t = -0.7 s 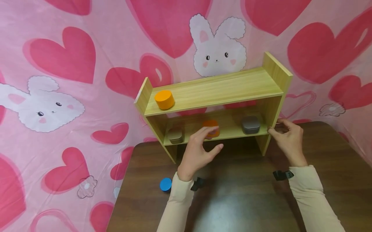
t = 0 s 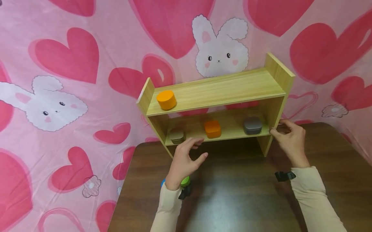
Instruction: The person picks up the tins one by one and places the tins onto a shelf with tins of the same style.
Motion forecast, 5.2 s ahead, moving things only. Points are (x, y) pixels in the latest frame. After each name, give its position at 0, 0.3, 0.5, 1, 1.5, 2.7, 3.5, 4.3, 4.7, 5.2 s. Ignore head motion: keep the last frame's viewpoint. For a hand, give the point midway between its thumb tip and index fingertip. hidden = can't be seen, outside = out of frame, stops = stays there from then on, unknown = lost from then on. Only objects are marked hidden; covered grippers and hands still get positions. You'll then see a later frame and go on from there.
left hand: (206, 148) (200, 153) (196, 156) (189, 163) (187, 167) (187, 174) (189, 178) (187, 182) (187, 181) (189, 179)

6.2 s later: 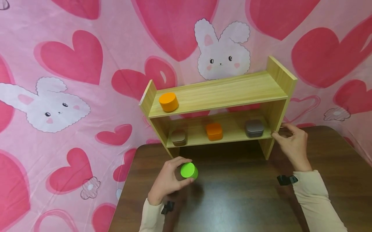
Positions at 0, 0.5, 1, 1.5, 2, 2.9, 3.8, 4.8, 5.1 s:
green round tin: (189, 171) (190, 166) (189, 161) (189, 152) (189, 145) (190, 135) (191, 116) (192, 97) (195, 93)
left hand: (194, 173) (194, 168) (194, 162) (194, 154) (194, 145) (195, 135) (197, 116) (198, 95) (201, 92)

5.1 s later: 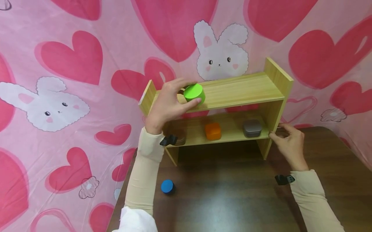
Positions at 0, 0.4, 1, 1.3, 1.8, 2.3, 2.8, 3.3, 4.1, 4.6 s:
green round tin: (194, 94) (198, 94) (205, 96) stops
left hand: (200, 92) (204, 93) (211, 93) (213, 93) (211, 92) (205, 89) (192, 97) (187, 114) (187, 136) (185, 147)

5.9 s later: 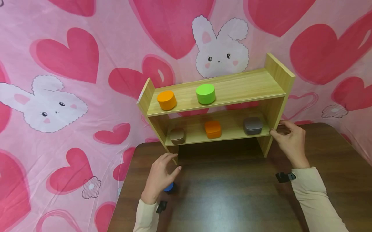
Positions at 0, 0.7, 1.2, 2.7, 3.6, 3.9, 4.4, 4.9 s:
blue round tin: (169, 186) (169, 186) (169, 186) (169, 186) (168, 186) (169, 185) (172, 181) (175, 178)
left hand: (179, 163) (175, 170) (173, 173) (171, 185) (171, 188) (172, 187) (175, 181) (179, 179)

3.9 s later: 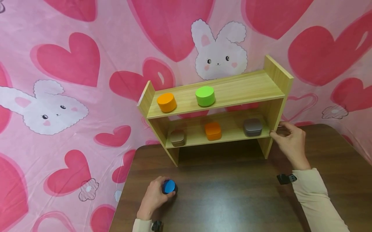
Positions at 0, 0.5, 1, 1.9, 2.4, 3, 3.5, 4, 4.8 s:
blue round tin: (169, 187) (172, 182) (175, 179) (178, 173) (180, 169) (186, 164) (192, 155) (200, 146) (217, 133)
left hand: (172, 189) (176, 183) (179, 181) (183, 175) (185, 171) (192, 165) (200, 158) (207, 149) (225, 134)

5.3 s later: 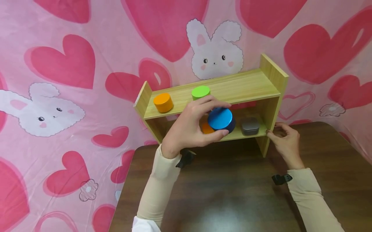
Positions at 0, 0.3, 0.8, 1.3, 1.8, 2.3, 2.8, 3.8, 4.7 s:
blue round tin: (221, 121) (225, 111) (234, 101) (242, 94) (249, 85) (252, 83) (253, 84) (253, 86) (252, 87)
left hand: (231, 122) (234, 111) (243, 100) (252, 92) (258, 81) (260, 77) (260, 80) (259, 79) (252, 73)

